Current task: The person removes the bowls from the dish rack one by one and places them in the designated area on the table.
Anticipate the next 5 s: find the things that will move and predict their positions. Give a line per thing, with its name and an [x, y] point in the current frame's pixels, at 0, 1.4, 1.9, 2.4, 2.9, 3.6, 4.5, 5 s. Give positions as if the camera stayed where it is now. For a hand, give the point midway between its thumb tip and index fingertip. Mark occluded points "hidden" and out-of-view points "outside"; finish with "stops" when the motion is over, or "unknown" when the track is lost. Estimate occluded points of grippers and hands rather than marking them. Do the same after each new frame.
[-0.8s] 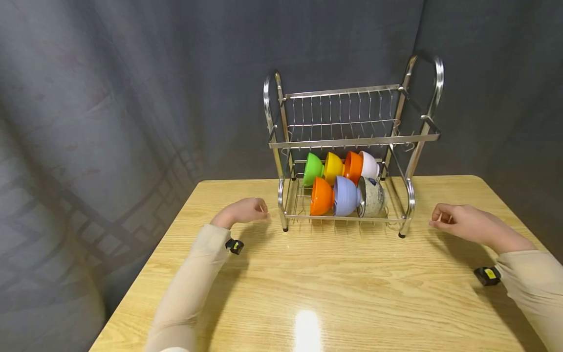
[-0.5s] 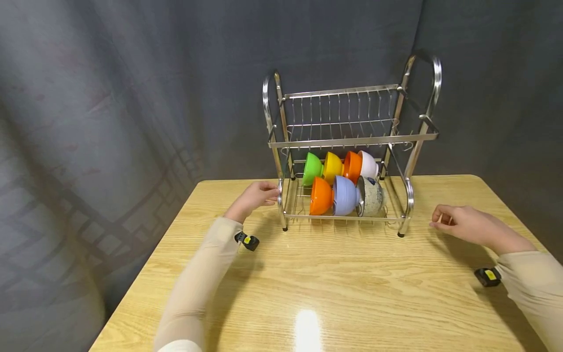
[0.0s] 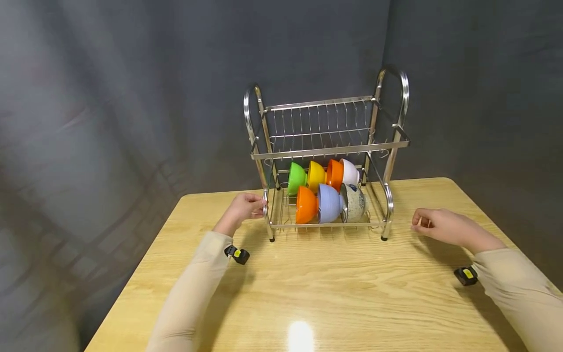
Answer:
grey ceramic bowl with blue pattern: [353, 203] [352, 203] [351, 202] [356, 186] [341, 203] [326, 233] [325, 220] [324, 219]
left hand: [268, 204] [268, 204] [268, 203] [268, 203] [269, 203] [267, 202] [307, 217] [309, 217]
right hand: [419, 230] [361, 193] [359, 196] [364, 186] [362, 195] [347, 231] [347, 217] [346, 216]

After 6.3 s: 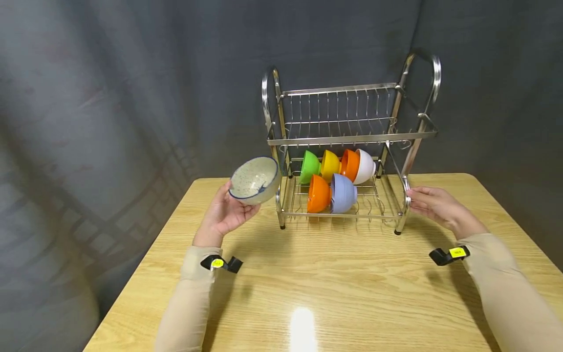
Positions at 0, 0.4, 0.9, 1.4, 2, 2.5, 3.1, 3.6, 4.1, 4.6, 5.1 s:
grey ceramic bowl with blue pattern: [255, 181] [252, 174] [265, 184] stops
left hand: [247, 182] [243, 178] [258, 183] [260, 185] [261, 186] [256, 191] [258, 178] [281, 187] stops

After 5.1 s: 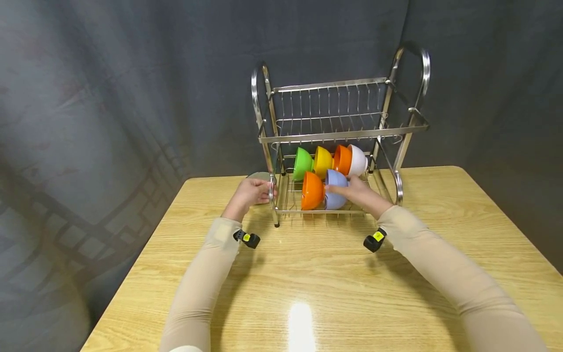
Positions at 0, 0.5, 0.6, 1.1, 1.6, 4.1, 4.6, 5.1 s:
light blue bowl: [336, 190] [349, 171] [345, 171] [336, 192] [336, 191] [328, 190] [260, 171] [234, 166]
left hand: [275, 186] [275, 186] [275, 186] [276, 186] [275, 186] [307, 190] [247, 171] [219, 168]
right hand: [338, 183] [361, 164] [362, 163] [355, 186] [356, 188] [402, 178] [402, 179] unknown

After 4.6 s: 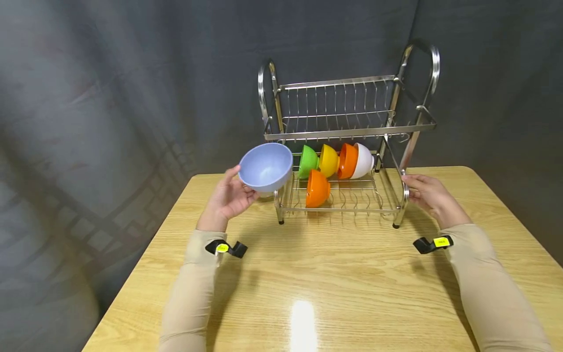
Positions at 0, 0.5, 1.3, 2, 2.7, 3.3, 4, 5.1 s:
light blue bowl: [266, 168] [240, 163] [261, 175] stops
left hand: [252, 169] [225, 165] [250, 171] [250, 171] [248, 182] [274, 177] [278, 183] [278, 182]

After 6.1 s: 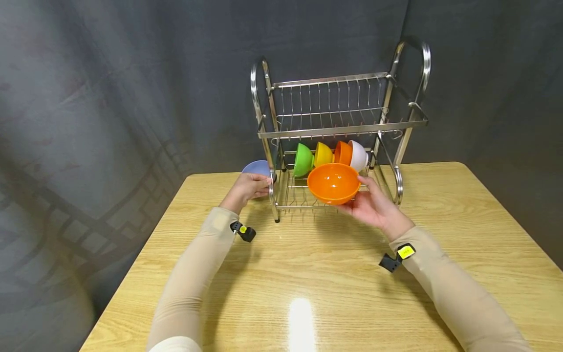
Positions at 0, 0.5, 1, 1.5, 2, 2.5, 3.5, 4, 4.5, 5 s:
orange bowl: [333, 184] [332, 184] [333, 185] [333, 185] [331, 186] [325, 182] [206, 153] [204, 167] [222, 176] [228, 182]
left hand: [273, 181] [273, 182] [269, 157] [315, 183] [315, 184] [310, 181] [195, 157] [195, 173] [213, 178] [220, 182]
right hand: [350, 178] [351, 181] [352, 182] [351, 183] [357, 182] [415, 173] unknown

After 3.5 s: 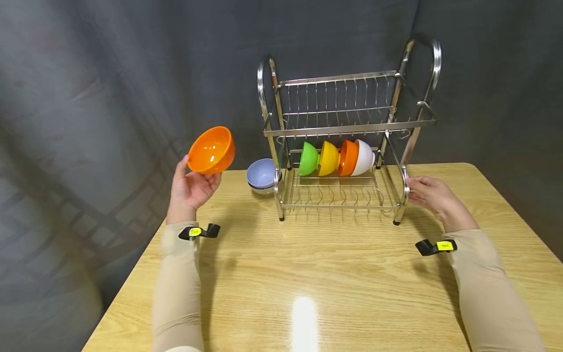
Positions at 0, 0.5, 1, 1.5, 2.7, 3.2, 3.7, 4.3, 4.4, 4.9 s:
orange bowl: [212, 151] [210, 165] [228, 174] [234, 180] stops
left hand: [201, 154] [201, 171] [219, 176] [225, 180] unknown

